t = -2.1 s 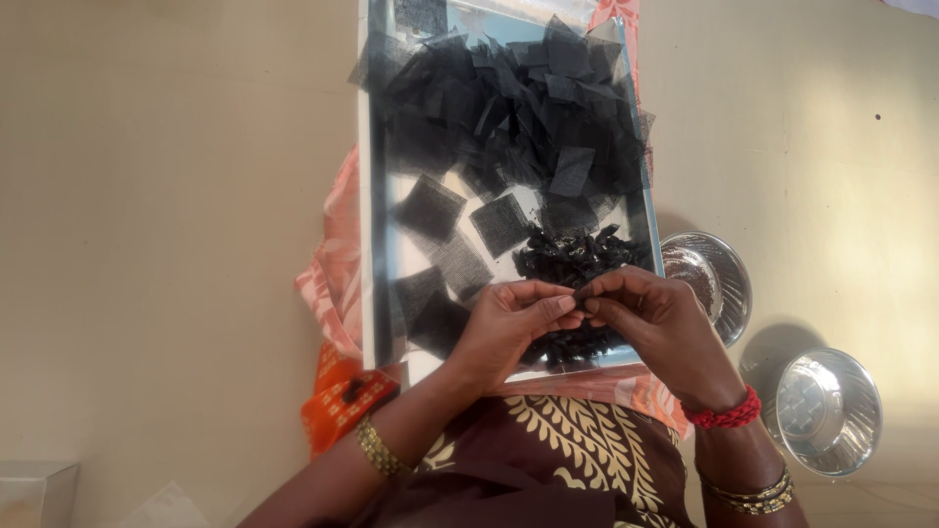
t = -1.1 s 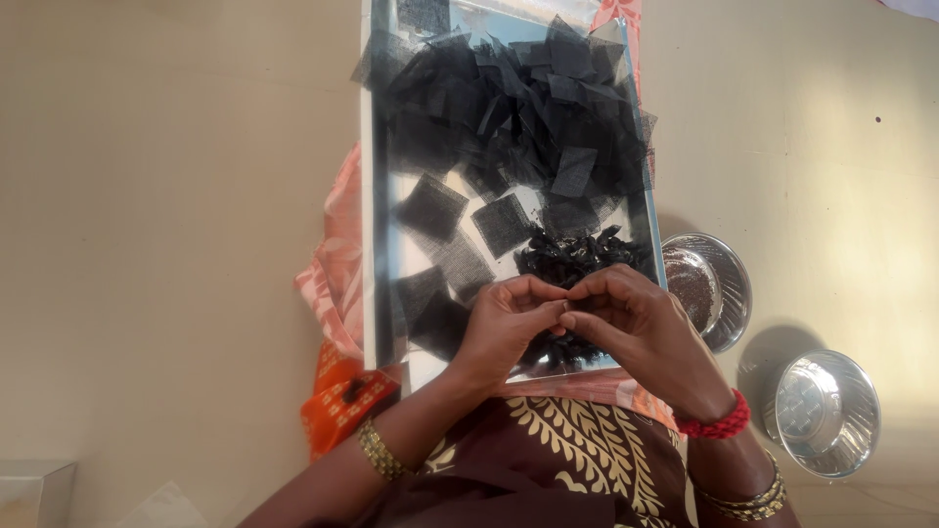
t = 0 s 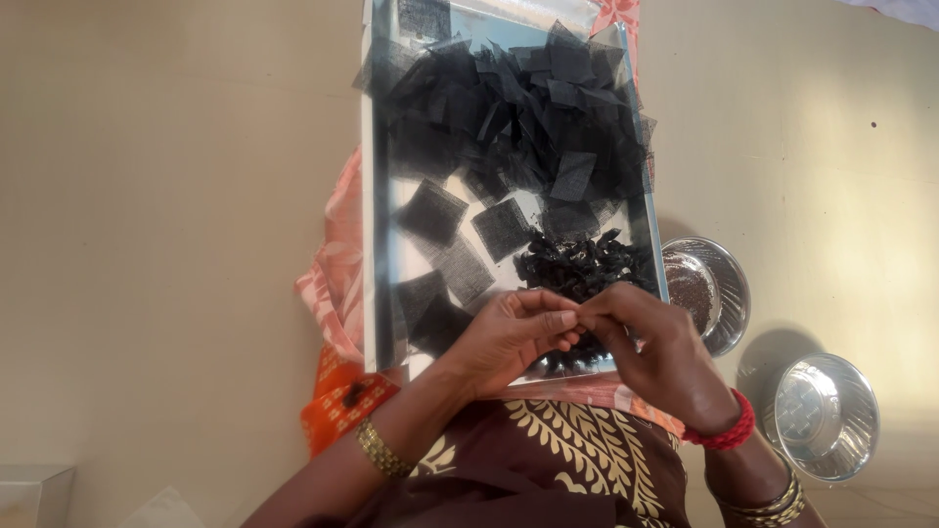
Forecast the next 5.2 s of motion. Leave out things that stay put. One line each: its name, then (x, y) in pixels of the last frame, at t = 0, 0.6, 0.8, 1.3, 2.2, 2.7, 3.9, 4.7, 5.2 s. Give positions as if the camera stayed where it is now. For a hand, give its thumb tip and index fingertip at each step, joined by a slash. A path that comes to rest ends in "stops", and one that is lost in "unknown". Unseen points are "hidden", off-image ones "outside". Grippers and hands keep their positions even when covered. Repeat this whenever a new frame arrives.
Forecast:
black mesh fabric square: (580, 314) (582, 312) (581, 326) (598, 316) (597, 340) (582, 344) hidden hidden hidden
black mesh fabric square: hidden hidden hidden hidden hidden hidden (493, 129) (549, 280) (571, 317)
left hand: (566, 319)/(575, 314) (572, 321)/(572, 319) (573, 329)/(578, 326) (591, 337)/(595, 323) (591, 356)/(589, 350) (577, 347)/(578, 342) (579, 353)/(583, 341) (558, 291)/(557, 259) (558, 308)/(569, 299)
right hand: (589, 324)/(584, 318) (598, 314)/(600, 269) (586, 339)/(578, 287) (601, 311)/(590, 293) (608, 335)/(597, 314) (595, 365)/(577, 319) (512, 132)/(497, 122) (573, 292)/(572, 281) (715, 273)/(712, 264)

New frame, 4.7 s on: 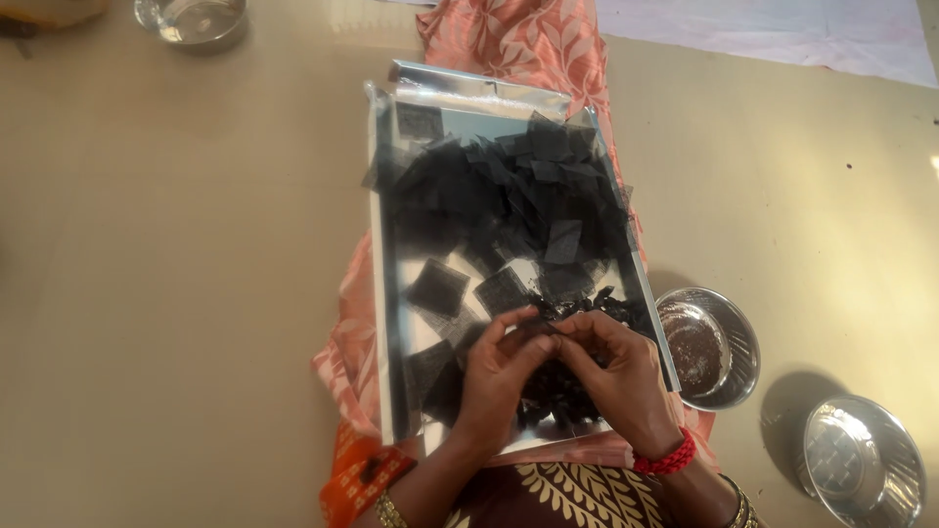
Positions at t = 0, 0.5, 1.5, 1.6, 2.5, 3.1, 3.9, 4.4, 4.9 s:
black mesh fabric square: (534, 334) (561, 368) (560, 371) (559, 370) (552, 373) (558, 371) (565, 367) stops
left hand: (543, 345)/(540, 314) (548, 360)/(558, 350) (548, 363)/(561, 352) stops
right hand: (558, 344)/(556, 333) (697, 311)/(694, 301) (683, 375)/(680, 364) (685, 376)/(684, 365) (578, 365)/(560, 352) (601, 362)/(587, 339) (679, 369)/(680, 371) (588, 371)/(580, 361) (643, 337)/(640, 331)

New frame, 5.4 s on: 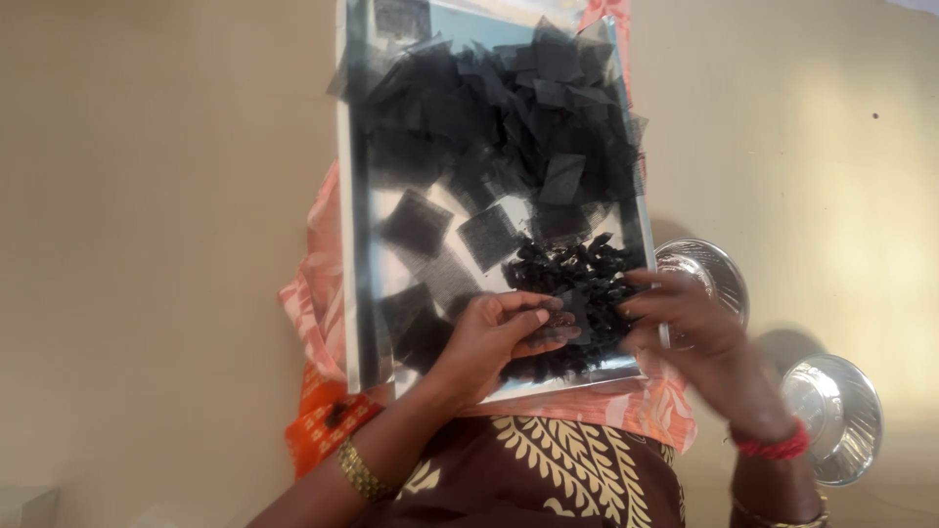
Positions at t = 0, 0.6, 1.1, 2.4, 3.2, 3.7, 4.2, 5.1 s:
left hand: (544, 311)/(560, 304) (543, 316)/(561, 309) (542, 324)/(544, 322) (550, 325)/(562, 312) (552, 329)/(553, 318) (561, 334)/(572, 312) (556, 329)/(562, 313) (558, 338)/(561, 333)
right hand: (649, 323)/(645, 302) (567, 342)/(557, 323) (562, 342)/(556, 324) (584, 327)/(579, 315) (568, 347)/(557, 299) (586, 325)/(573, 316) (576, 348)/(565, 318) (579, 333)/(569, 332)

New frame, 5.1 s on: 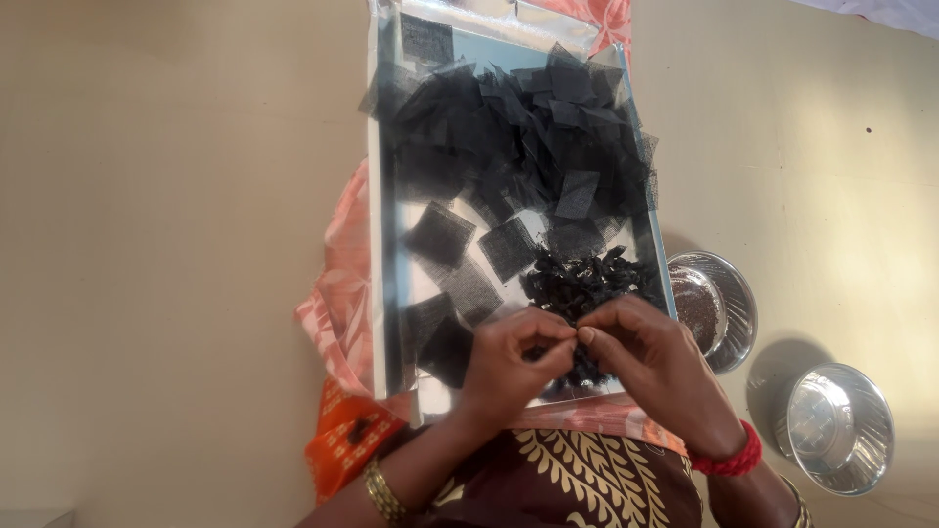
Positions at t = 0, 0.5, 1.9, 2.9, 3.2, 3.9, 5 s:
black mesh fabric square: (577, 331) (583, 340) (569, 347) (565, 358) (585, 345) (584, 360) hidden
left hand: (566, 346)/(569, 342) (574, 349)/(578, 345) (562, 350)/(558, 341) (567, 353)/(561, 339) (579, 360)/(570, 357) (579, 374)/(573, 359) (566, 334)/(572, 334)
right hand: (587, 340)/(577, 340) (591, 352)/(586, 353) (604, 332)/(610, 284) (587, 402)/(552, 319) (591, 354)/(586, 325) (597, 359)/(583, 341) (521, 197)/(512, 194)

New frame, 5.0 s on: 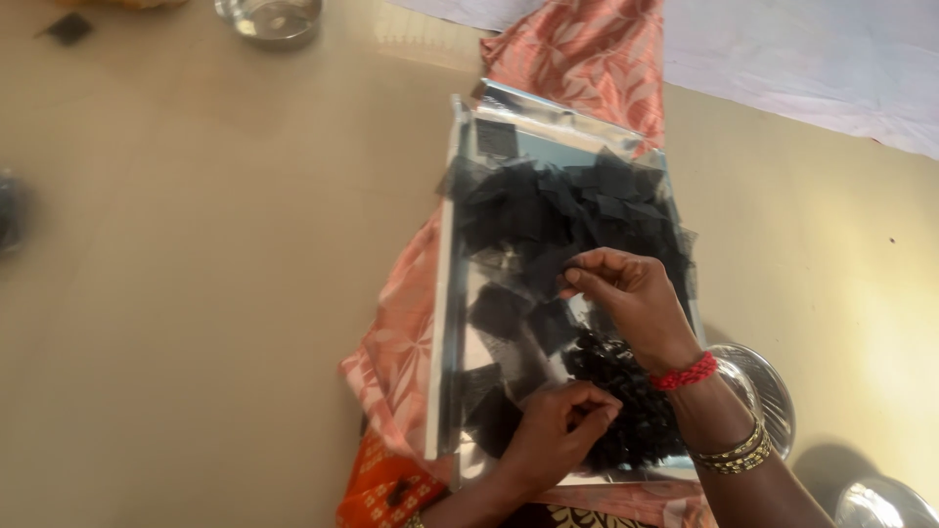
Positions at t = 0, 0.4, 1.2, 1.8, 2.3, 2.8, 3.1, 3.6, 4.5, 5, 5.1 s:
black mesh fabric square: (547, 273) (585, 322) (597, 378) (602, 406) (612, 403) (607, 400) (604, 406) (598, 407) (605, 404) stops
left hand: (611, 410)/(616, 410) (584, 380)/(579, 351) (597, 390)/(592, 364) (593, 393)/(605, 381) (597, 396)/(612, 388) stops
right hand: (573, 275)/(565, 271) (613, 333)/(609, 302) (618, 396)/(614, 333) (709, 416)/(710, 404) (708, 418)/(708, 405) (756, 389)/(751, 376) (642, 402)/(625, 393) (629, 403)/(613, 396) (646, 400)/(631, 384) (761, 391)/(769, 387) (755, 382)/(757, 363)

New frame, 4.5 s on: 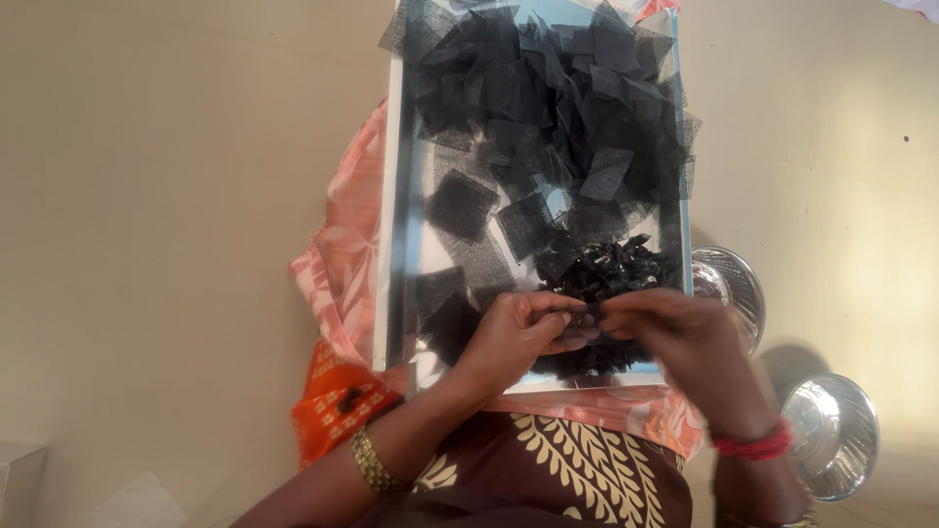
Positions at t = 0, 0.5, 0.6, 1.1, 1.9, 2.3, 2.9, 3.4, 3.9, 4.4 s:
left hand: (565, 314)/(585, 307) (565, 315)/(585, 309) (569, 316)/(589, 310) (566, 320)/(584, 314) (578, 321)/(584, 311) (583, 331)/(589, 319) stops
right hand: (625, 320)/(611, 301) (745, 312)/(754, 308) (744, 304)/(749, 284) (602, 338)/(591, 318) (609, 332)/(600, 316) (606, 335)/(599, 319) (593, 336)/(588, 307) (607, 327)/(602, 308) (604, 329)/(597, 315) (605, 330)/(596, 319)

